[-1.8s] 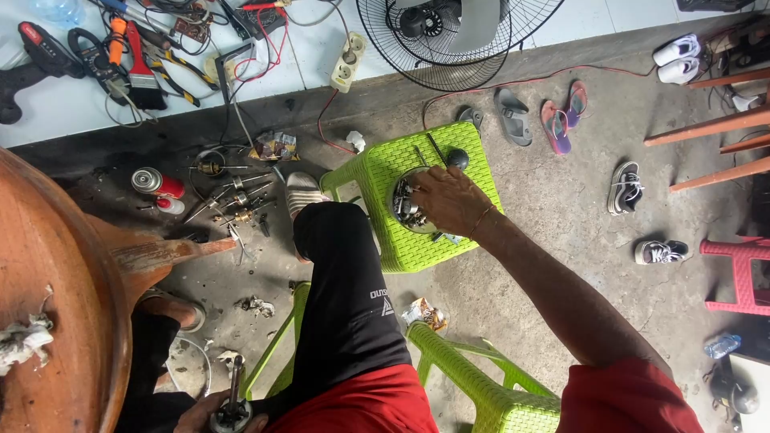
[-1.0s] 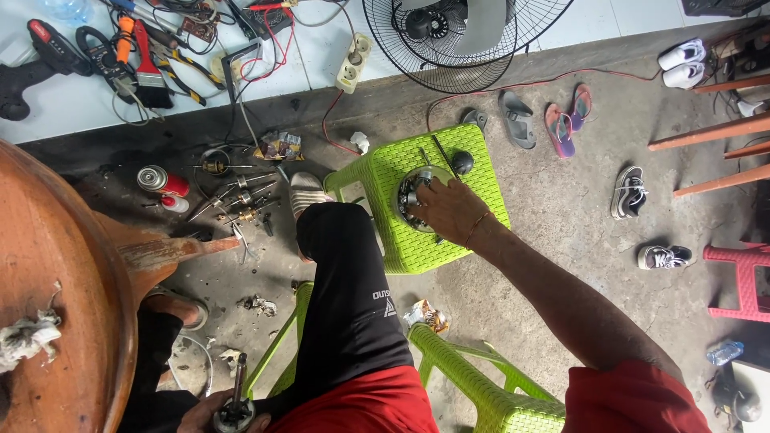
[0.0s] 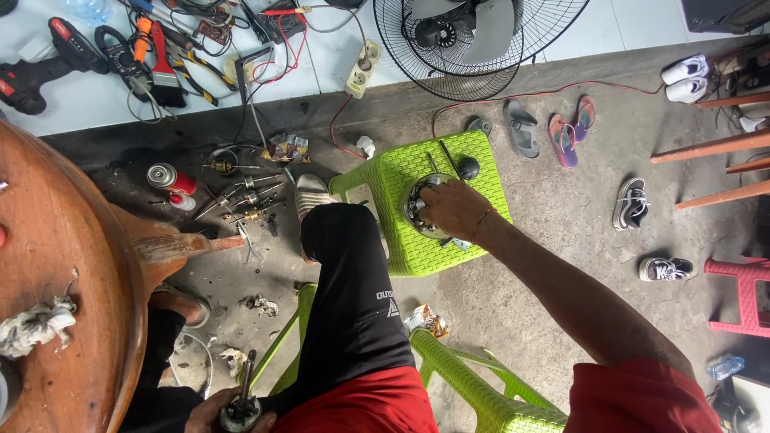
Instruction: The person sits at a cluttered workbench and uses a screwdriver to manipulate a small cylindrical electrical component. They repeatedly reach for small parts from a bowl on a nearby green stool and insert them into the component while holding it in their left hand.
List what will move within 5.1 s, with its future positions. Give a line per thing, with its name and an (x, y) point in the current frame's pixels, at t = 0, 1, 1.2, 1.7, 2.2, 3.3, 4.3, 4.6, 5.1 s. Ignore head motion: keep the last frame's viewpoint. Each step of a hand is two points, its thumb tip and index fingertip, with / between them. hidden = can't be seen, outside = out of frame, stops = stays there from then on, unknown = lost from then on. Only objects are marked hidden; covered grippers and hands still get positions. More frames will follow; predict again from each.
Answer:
cylindrical motor rotor with shaft: (241, 411) (243, 409) (243, 409) (245, 410) (245, 411) (231, 408) outside outside outside
small metal bushing: hidden hidden hidden hidden hidden (408, 239) (221, 396) outside outside
left hand: (280, 416)/(239, 390) (280, 414)/(237, 387) (281, 415)/(238, 387) (280, 415)/(236, 390) (277, 415)/(238, 388) (267, 414)/(223, 385) outside outside outside
right hand: (432, 221)/(425, 216) (437, 223)/(428, 217) (434, 220)/(425, 214) (439, 217)/(423, 217) (442, 218)/(426, 215) (420, 250)/(413, 239) outside/(171, 432) outside outside

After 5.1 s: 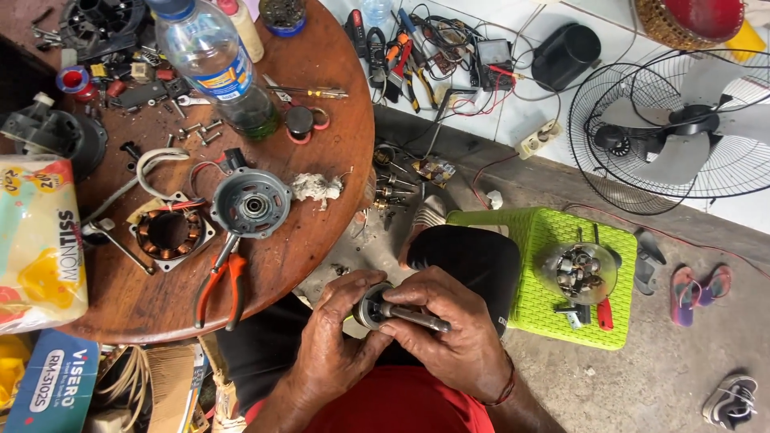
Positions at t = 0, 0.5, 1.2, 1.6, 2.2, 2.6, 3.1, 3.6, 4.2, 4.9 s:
cylindrical motor rotor with shaft: (375, 308) (370, 308) (369, 304) (347, 332) (349, 325) (373, 330) stops
small metal bushing: (386, 310) (378, 311) (376, 306) (376, 207) (332, 154) stops
left hand: (395, 325)/(370, 286) (390, 324)/(356, 286) (385, 321)/(352, 284) (368, 347)/(342, 311) (370, 342)/(350, 306) (393, 355)/(383, 323) (388, 356)/(378, 332) (390, 355)/(382, 332) (393, 356)/(384, 332) (393, 355)/(381, 326)
right hand: (384, 323)/(390, 301) (376, 323)/(380, 303) (375, 320)/(379, 303) (375, 221)/(382, 204) (483, 234)/(487, 219) (616, 272)/(617, 270) (579, 274)/(581, 246) (578, 264)/(580, 247) (601, 290)/(593, 278) (592, 269)/(589, 267)

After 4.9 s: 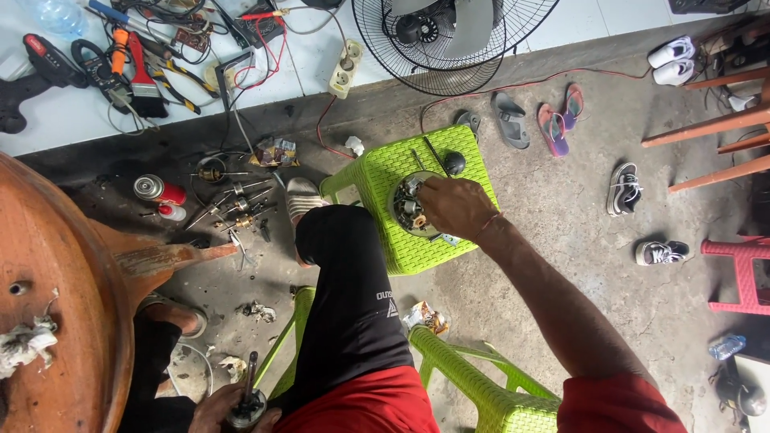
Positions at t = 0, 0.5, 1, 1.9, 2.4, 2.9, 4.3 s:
cylindrical motor rotor with shaft: (247, 408) (246, 406) (244, 406) (246, 409) (245, 410) (244, 406) outside
left hand: (283, 410)/(256, 390) (282, 409)/(255, 395) (281, 410)/(252, 392) (283, 413)/(254, 394) (281, 415)/(246, 394) (279, 414)/(245, 387) outside/(198, 415)
right hand: (422, 201)/(422, 198) (418, 206)/(431, 206) (426, 215)/(418, 213) (416, 205)/(408, 200) (412, 208)/(402, 202) (412, 203)/(404, 193) (233, 427)/(220, 403)

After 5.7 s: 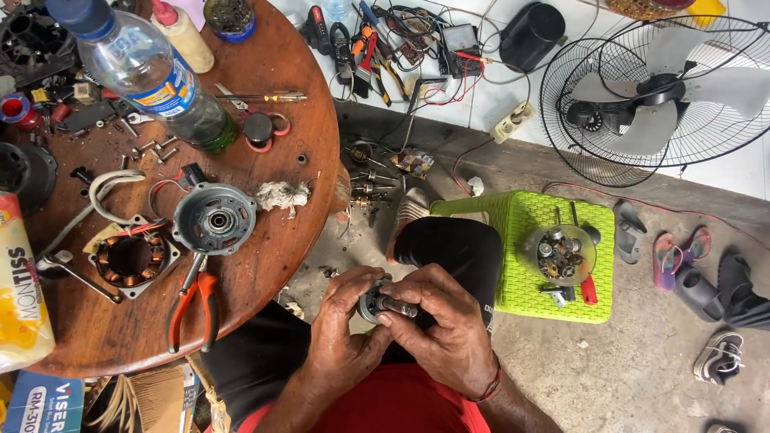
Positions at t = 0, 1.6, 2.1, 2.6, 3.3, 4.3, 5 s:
cylindrical motor rotor with shaft: (375, 302) hidden hidden (348, 333) (343, 296) (332, 328) (333, 325)
small metal bushing: (385, 303) hidden hidden hidden (350, 295) hidden hidden
right hand: (384, 314)/(385, 297) (383, 297)/(373, 279) (376, 316)/(364, 297) (379, 320)/(381, 304) (353, 308)/(347, 287) (357, 229)/(355, 214) (403, 203)/(402, 184)

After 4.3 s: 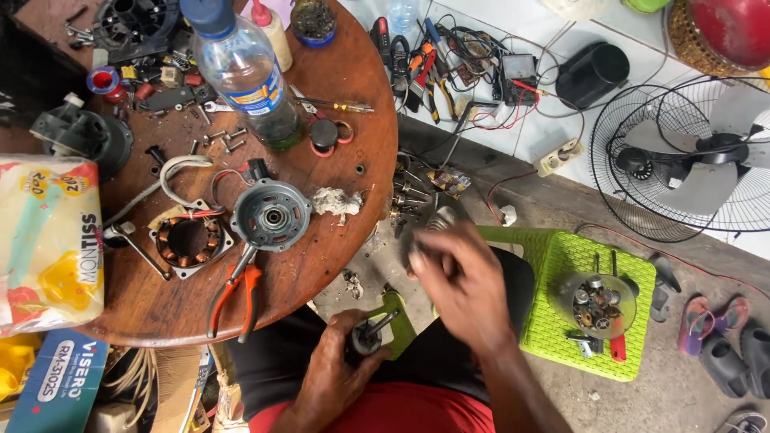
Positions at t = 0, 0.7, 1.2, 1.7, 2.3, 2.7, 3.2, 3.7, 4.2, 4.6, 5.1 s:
cylindrical motor rotor with shaft: (365, 339) (361, 335) (384, 326) (374, 329) (371, 326) (381, 327) (380, 328) (377, 329) (374, 333) (377, 333) (381, 333)
left hand: (387, 352)/(365, 315) (380, 353)/(362, 313) (401, 348)/(382, 305) (393, 351)/(377, 309) (391, 347)/(374, 307) (398, 348)/(381, 306) (397, 349)/(380, 308) (394, 351)/(378, 308) (394, 354)/(376, 311) (396, 355)/(379, 313) (400, 355)/(385, 314)
right hand: (415, 251)/(416, 235) (452, 228)/(454, 209) (664, 334)/(662, 325) (590, 300)/(603, 276) (606, 291)/(603, 291) (592, 297)/(593, 284) (591, 291)/(591, 281) (592, 289)/(589, 279) (615, 292)/(614, 285) (634, 305)/(627, 301) (647, 317)/(641, 313)

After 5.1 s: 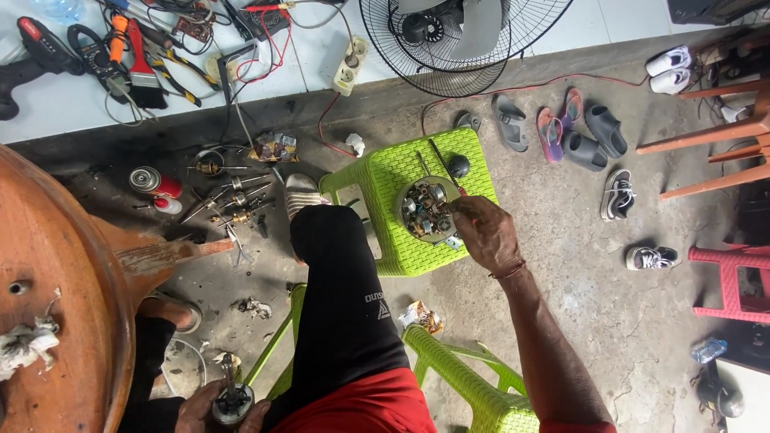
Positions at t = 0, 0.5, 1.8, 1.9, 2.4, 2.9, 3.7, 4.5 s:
left hand: (269, 405)/(227, 381) (267, 407)/(227, 384) (273, 405)/(226, 381) (274, 404)/(227, 381) (274, 405)/(239, 388) (278, 398)/(245, 381) (277, 403)/(249, 391) (283, 401)/(253, 385)
right hand: (456, 210)/(454, 206) (443, 224)/(446, 210) (452, 187)/(457, 182) (436, 186)/(443, 185) (430, 181)/(434, 179) (487, 196)/(491, 194) (451, 181)/(440, 178) (422, 218)/(429, 193)

